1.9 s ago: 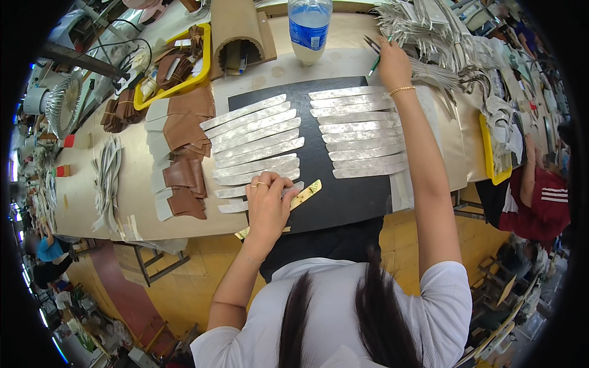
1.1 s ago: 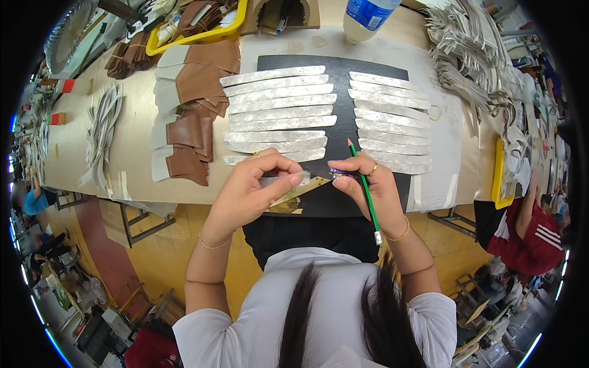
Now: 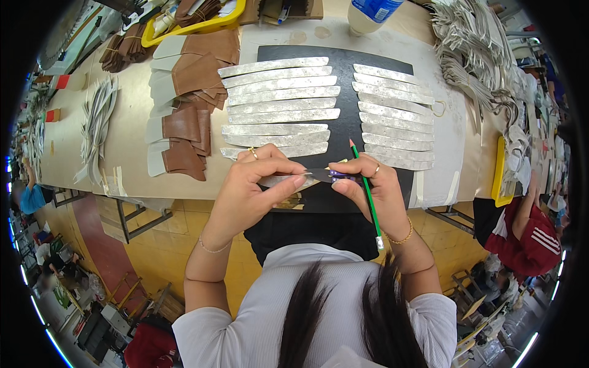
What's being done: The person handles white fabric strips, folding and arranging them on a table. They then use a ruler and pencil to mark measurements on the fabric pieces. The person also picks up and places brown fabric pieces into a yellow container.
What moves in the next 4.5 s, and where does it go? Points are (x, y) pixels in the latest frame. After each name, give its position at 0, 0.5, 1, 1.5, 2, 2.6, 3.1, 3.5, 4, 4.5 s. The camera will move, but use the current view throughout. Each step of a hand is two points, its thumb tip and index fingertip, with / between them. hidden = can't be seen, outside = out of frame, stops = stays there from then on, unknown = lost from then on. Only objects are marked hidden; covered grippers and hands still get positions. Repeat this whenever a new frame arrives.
green pencil: (367, 193) (371, 193) (373, 188) (372, 189) (375, 185) (371, 187) (383, 175) (354, 187) stops
purple thread snips: (333, 175) (335, 175) (338, 174) (337, 174) (339, 172) (333, 175) (346, 156) (316, 164) stops
white fabric strip: (273, 181) (275, 181) (277, 181) (277, 181) (278, 181) (277, 181) (278, 178) (276, 168) stops
left hand: (298, 183)/(300, 173) (299, 183)/(302, 174) (306, 182)/(304, 176) (307, 184)/(304, 179) (306, 185)/(305, 177) (308, 188)/(303, 180) (308, 179)/(305, 174) (298, 163)/(297, 160) stops
right hand: (330, 187)/(334, 168) (332, 184)/(336, 169) (334, 184)/(333, 170) (332, 185)/(332, 171) (335, 184)/(336, 170) (330, 188)/(330, 170) (344, 168)/(344, 162) (329, 171)/(319, 176) stops

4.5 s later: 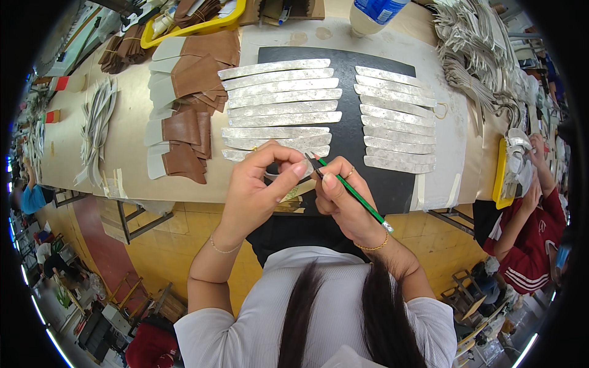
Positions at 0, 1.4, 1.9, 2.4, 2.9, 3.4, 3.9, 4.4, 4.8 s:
green pencil: (352, 192) (362, 196) (363, 197) (364, 198) (439, 140) (429, 85) (359, 184) (348, 199) (358, 214)
purple thread snips: (316, 169) (327, 168) (327, 170) (328, 171) (425, 92) (415, 54) (419, 58) stops
yellow template ruler: (296, 190) (296, 190) (296, 190) (296, 190) (296, 190) (296, 190) (297, 190) (291, 186) (293, 211)
white fabric strip: (276, 174) (287, 173) (288, 174) (288, 173) (288, 172) (278, 176) (278, 165) (280, 173) (277, 176)
left hand: (304, 167)/(301, 163) (311, 168)/(313, 165) (312, 168)/(314, 164) (312, 169)/(314, 165) (319, 172)/(318, 165) (306, 174)/(306, 161) (283, 173)/(280, 159) (290, 181)/(288, 171) (311, 216)/(316, 205)
right hand: (326, 173)/(317, 179) (338, 177)/(328, 182) (338, 178)/(329, 182) (339, 178)/(330, 182) (424, 104)/(427, 102) (420, 60)/(428, 49) (345, 173)/(343, 163) (337, 191)/(334, 185) (336, 209)/(337, 203)

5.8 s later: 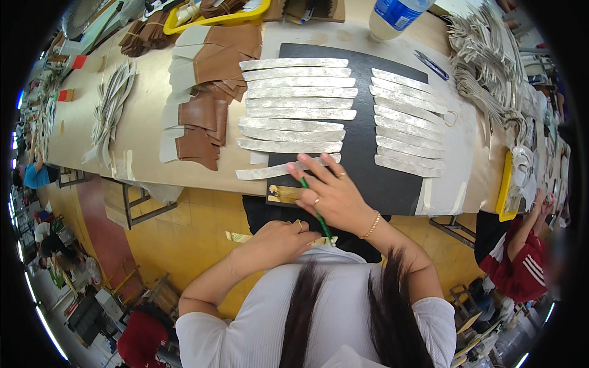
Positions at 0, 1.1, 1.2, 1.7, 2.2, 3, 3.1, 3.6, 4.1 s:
green pencil: (316, 208) (365, 204) (364, 203) (374, 202) (374, 197) (371, 196) (371, 196) (372, 197) (342, 189)
yellow template ruler: (281, 240) (282, 235) (282, 232) (275, 222) (278, 147) stops
white fabric strip: (288, 168) (296, 179) stops
left hand: (308, 248)/(317, 236) (309, 246)/(317, 236) (309, 246)/(318, 236) (305, 231)/(313, 218) (310, 155)/(310, 142) (311, 156)/(312, 145) (310, 156)/(312, 146) (312, 155)/(313, 146) (304, 155)/(304, 145)
right hand: (301, 202)/(308, 197) (345, 184)/(353, 185) (345, 184)/(352, 184) (353, 182)/(363, 182) (354, 179)/(364, 176) (351, 179)/(358, 174) (351, 178)/(358, 174) (356, 175)/(356, 171) (328, 173)/(329, 165)

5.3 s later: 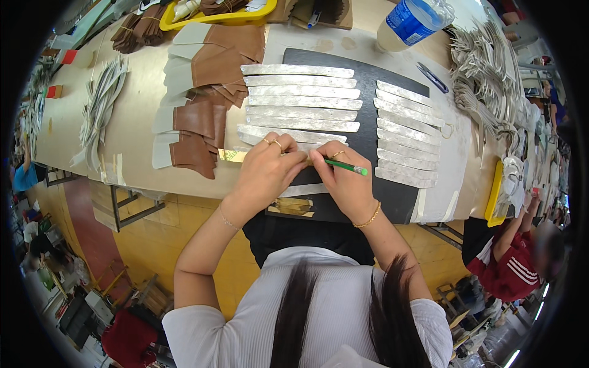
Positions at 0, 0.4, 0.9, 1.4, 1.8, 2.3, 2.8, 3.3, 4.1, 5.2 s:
green pencil: (339, 165) (341, 159) (397, 178) (391, 184) (385, 176) (346, 144) (366, 143) (381, 168) (367, 170) (373, 171)
yellow template ruler: (274, 158) (275, 154) (281, 147) (284, 147) (283, 146) (280, 147) (281, 146) (280, 130) stops
left hand: (301, 165)/(303, 157) (303, 161)/(302, 155) (300, 155)/(300, 145) (302, 152)/(302, 143) (302, 152)/(302, 143) (305, 151)/(305, 142) (306, 151)/(305, 143) (297, 136)/(295, 125) (298, 142)/(297, 133) (299, 140)/(299, 132)
right hand: (311, 154)/(322, 157) (314, 150)/(324, 154) (371, 154)/(367, 159) (366, 160)/(363, 166) (354, 153)/(354, 155) (317, 137)/(325, 142) (334, 131)/(337, 137) (363, 145)/(363, 140) (358, 151)/(359, 144) (362, 150)/(363, 137)

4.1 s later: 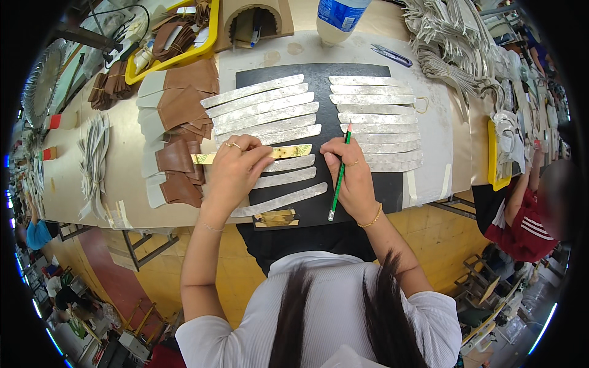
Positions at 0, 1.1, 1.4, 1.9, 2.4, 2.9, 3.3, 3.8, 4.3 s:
green pencil: (341, 171) (346, 172) (354, 172) (306, 144) (346, 133) (382, 145) (382, 146) (381, 148) (318, 125)
yellow template ruler: (251, 155) (252, 154) (252, 154) (250, 154) (254, 158) (260, 141) stops
left hand: (270, 160)/(267, 152) (271, 158)/(269, 151) (272, 158)/(270, 150) (273, 156)/(272, 149) (275, 158)/(273, 152) (280, 143)/(276, 135) (280, 143)/(277, 133) (281, 144)/(278, 133) (284, 142)/(282, 133)
right hand: (328, 155)/(327, 148) (331, 153)/(326, 141) (320, 154)/(317, 139) (280, 144)/(288, 146) (305, 131)/(309, 136) (348, 132)/(345, 136) (348, 134)/(346, 137) (347, 136)/(344, 139) (291, 127)/(298, 132)

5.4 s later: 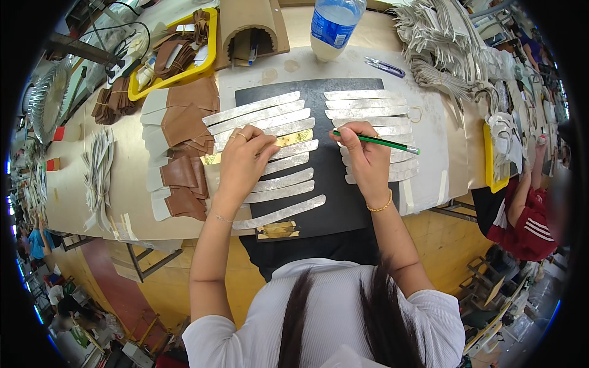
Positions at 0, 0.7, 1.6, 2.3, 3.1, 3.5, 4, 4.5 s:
green pencil: (375, 141) (364, 140) (305, 129) (368, 114) (330, 110) (301, 113) (356, 99) (366, 111)
yellow template ruler: (257, 148) (257, 148) (255, 147) (257, 134) (257, 136) (257, 135) (255, 130) (254, 128)
left hand: (276, 148)/(272, 141) (276, 149)/(273, 139) (279, 146)/(276, 140) (276, 135)/(272, 128) (279, 136)/(275, 128) (280, 135)/(276, 128) (275, 130)/(272, 122) (274, 128)/(269, 120)
right hand: (342, 131)/(341, 132) (327, 133)/(327, 133) (280, 134)/(289, 136) (334, 110)/(333, 117) (300, 115)/(305, 119) (283, 120)/(290, 120) (319, 97)/(317, 104) (331, 105)/(330, 109)

